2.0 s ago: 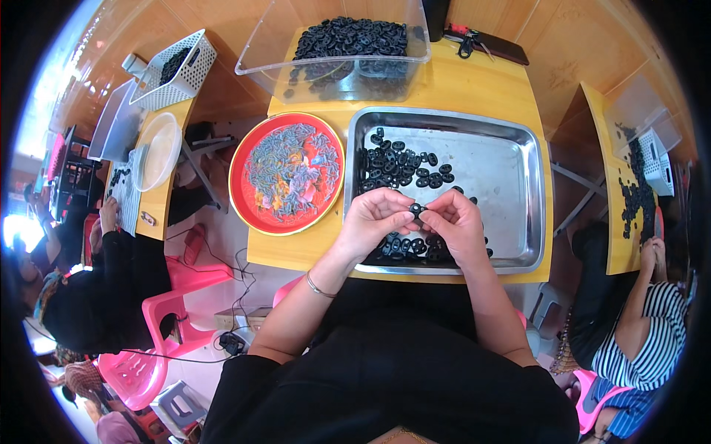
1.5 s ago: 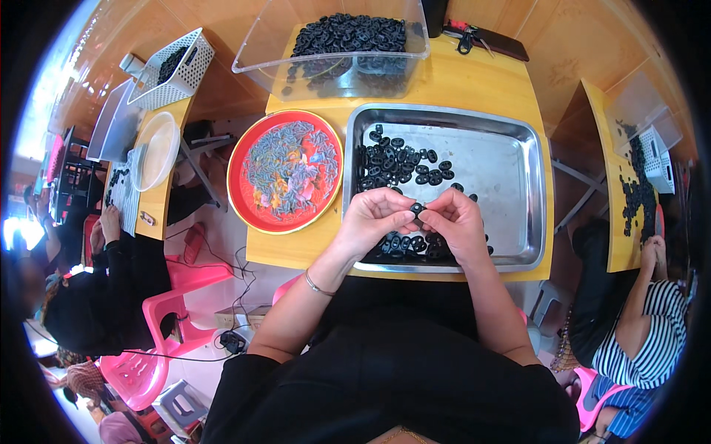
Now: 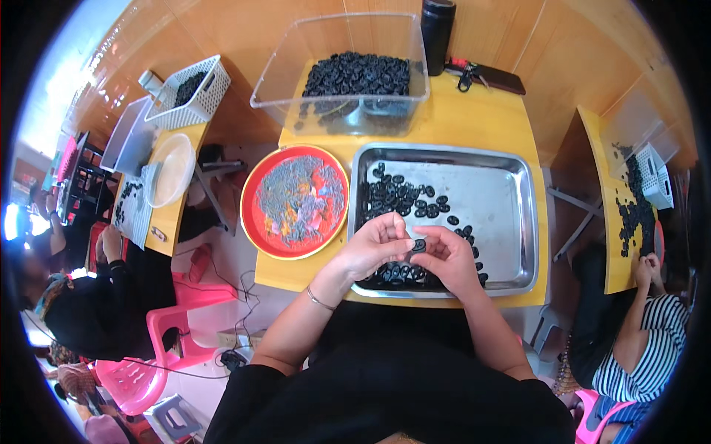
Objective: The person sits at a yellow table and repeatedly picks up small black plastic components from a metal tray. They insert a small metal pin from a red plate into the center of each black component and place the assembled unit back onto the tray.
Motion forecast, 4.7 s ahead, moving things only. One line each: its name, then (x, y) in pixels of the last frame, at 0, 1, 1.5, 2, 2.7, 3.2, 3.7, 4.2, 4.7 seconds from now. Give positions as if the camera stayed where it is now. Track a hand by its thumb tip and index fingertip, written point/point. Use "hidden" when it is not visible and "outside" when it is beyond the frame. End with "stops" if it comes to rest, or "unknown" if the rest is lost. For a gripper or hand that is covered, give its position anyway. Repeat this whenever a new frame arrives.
small metal pin: hidden hidden hidden hidden (301, 190) (405, 228) (412, 231) stops
left hand: (411, 243)/(400, 235) (318, 208)/(322, 202) (318, 203)/(317, 197) (320, 200)/(316, 195) (298, 191)/(295, 190) (399, 232)/(405, 226) (408, 230)/(411, 229) stops
right hand: (414, 259)/(416, 233) (445, 237)/(443, 232) (444, 238)/(442, 233) (445, 237)/(442, 232) (445, 233)/(443, 226) (481, 233)/(480, 225) (473, 268)/(474, 262) (442, 261)/(439, 255) (435, 233)/(432, 225)

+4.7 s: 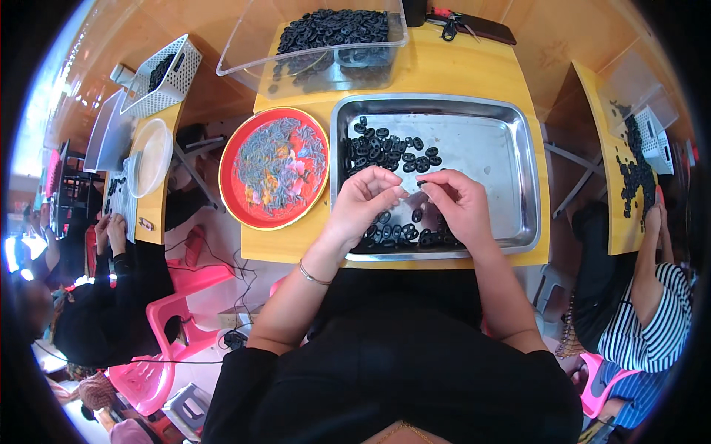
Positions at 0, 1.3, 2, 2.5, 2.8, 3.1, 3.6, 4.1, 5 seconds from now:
black plastic insert piece: (421, 183) (421, 185) (440, 170) (434, 183) (421, 187) (421, 188) (418, 188) (418, 189) (415, 199)
black oval plastic shell: hidden hidden hidden (416, 199) (404, 182) (407, 183) (411, 187) (413, 189) (413, 200)
left hand: (399, 191)/(398, 181) (408, 187)/(412, 191) (417, 204)/(420, 192) (414, 207)/(413, 197) (397, 185)/(397, 173) (400, 187)/(400, 176) (406, 192)/(404, 181) (406, 195)/(406, 187) (404, 194)/(398, 184)
right hand: (427, 190)/(422, 181) (425, 191)/(425, 185) (441, 178)/(438, 165) (431, 188)/(432, 177) (423, 193)/(420, 181) (423, 194)/(421, 183) (423, 193)/(425, 186) (421, 196)/(425, 188) (412, 212)/(411, 193)

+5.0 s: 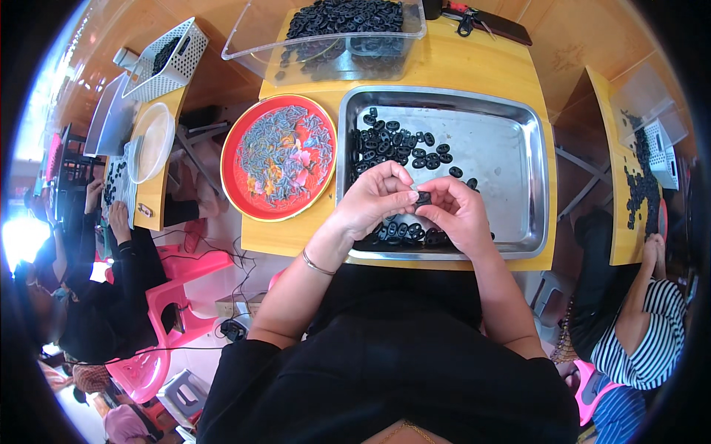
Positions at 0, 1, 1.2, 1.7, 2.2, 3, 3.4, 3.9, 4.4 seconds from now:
small metal pin: hidden hidden hidden hidden hidden hidden hidden (405, 171) (418, 180)
left hand: (414, 192)/(407, 181) (312, 13)/(308, 4) (308, 111)/(306, 110) (305, 166)/(304, 162) (296, 188)/(301, 182) (300, 177)/(298, 175) (302, 170)/(296, 169) (400, 179)/(400, 171) (415, 185)/(417, 176)
right hand: (420, 211)/(420, 191) (426, 198)/(429, 168) (425, 197)/(424, 176) (425, 199)/(421, 182) (425, 200)/(420, 188) (428, 200)/(424, 190) (432, 195)/(428, 188) stops

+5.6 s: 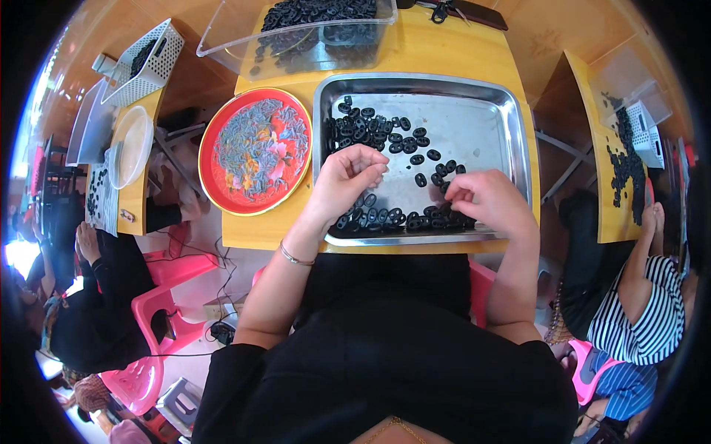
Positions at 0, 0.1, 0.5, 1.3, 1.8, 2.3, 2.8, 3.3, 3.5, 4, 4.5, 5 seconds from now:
black plastic insert piece: hidden hidden hidden hidden hidden hidden (416, 155) (421, 153) (406, 158) (396, 164) (393, 168) (396, 162)
small metal pin: (386, 165) (385, 165) (384, 163) (385, 161) (376, 157) (378, 154) (387, 150) (386, 155) (386, 158) (385, 163) (386, 168) (387, 162)
left hand: (383, 168)/(385, 163) (382, 168)/(385, 161) (380, 165)/(383, 160) (379, 165)/(384, 158) (373, 160)/(376, 154) (373, 158)/(378, 149) (384, 155)/(390, 150) (388, 161)/(390, 152) (380, 167)/(380, 152) (382, 169)/(380, 154) (383, 173)/(379, 155) (382, 164)/(385, 163)
right hand: (458, 207)/(454, 199) (462, 219)/(457, 208) (472, 182)/(472, 170) (467, 193)/(468, 178) (430, 167)/(429, 157) (400, 126)/(397, 115) (424, 156)/(424, 152) (422, 157)/(412, 147) (409, 166)/(404, 152) (405, 171)/(397, 157) (400, 175)/(393, 161) (403, 171)/(398, 157)

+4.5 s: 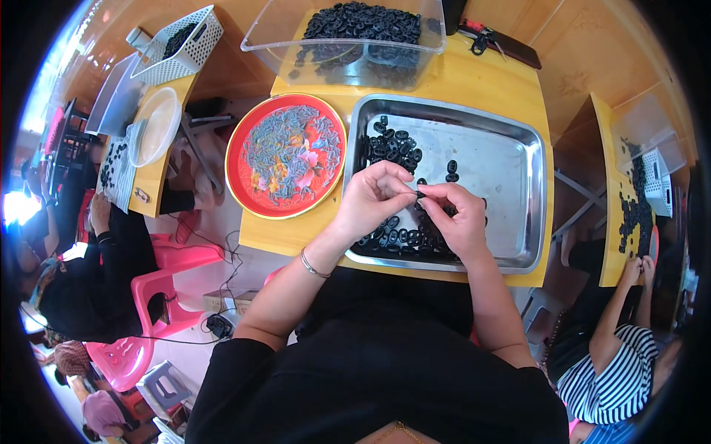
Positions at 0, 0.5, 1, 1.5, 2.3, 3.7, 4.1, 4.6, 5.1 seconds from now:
black plastic insert piece: (421, 194) (424, 189) (423, 192) (443, 178) (443, 182) (435, 187) (433, 188) stops
left hand: (411, 197)/(409, 179) (412, 189)/(414, 188) (415, 196)/(415, 195) (412, 200)/(420, 189) (415, 192)/(423, 180) (414, 193)/(420, 176) (414, 196)/(422, 177) stops
right hand: (426, 202)/(423, 188) (429, 198)/(427, 184) (428, 201)/(424, 185) (445, 185)/(445, 172) (445, 187)/(443, 180) (437, 194)/(437, 184) (435, 194)/(436, 185) (433, 196)/(433, 188) (432, 197)/(431, 189)

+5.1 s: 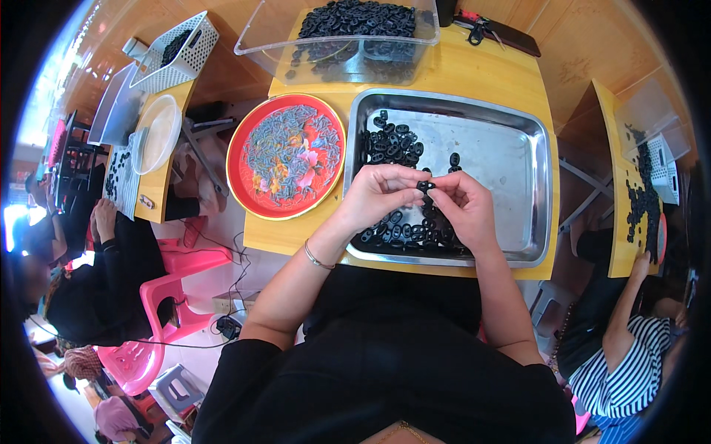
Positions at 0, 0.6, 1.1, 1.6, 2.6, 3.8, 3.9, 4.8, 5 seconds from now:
left hand: (417, 193)/(426, 176) (418, 195)/(428, 177) (414, 187)/(418, 175) (417, 192)/(413, 187) (417, 193)/(408, 184) (415, 193)/(410, 187) (415, 193)/(410, 188) (422, 193)/(418, 187) (407, 114)/(401, 105)
right hand: (434, 192)/(433, 184) (432, 193)/(432, 185) (429, 195)/(431, 172) (422, 206)/(425, 186) (423, 206)/(425, 186) (422, 211)/(422, 184) (421, 211)/(422, 185) (428, 205)/(432, 176) (439, 193)/(446, 159)

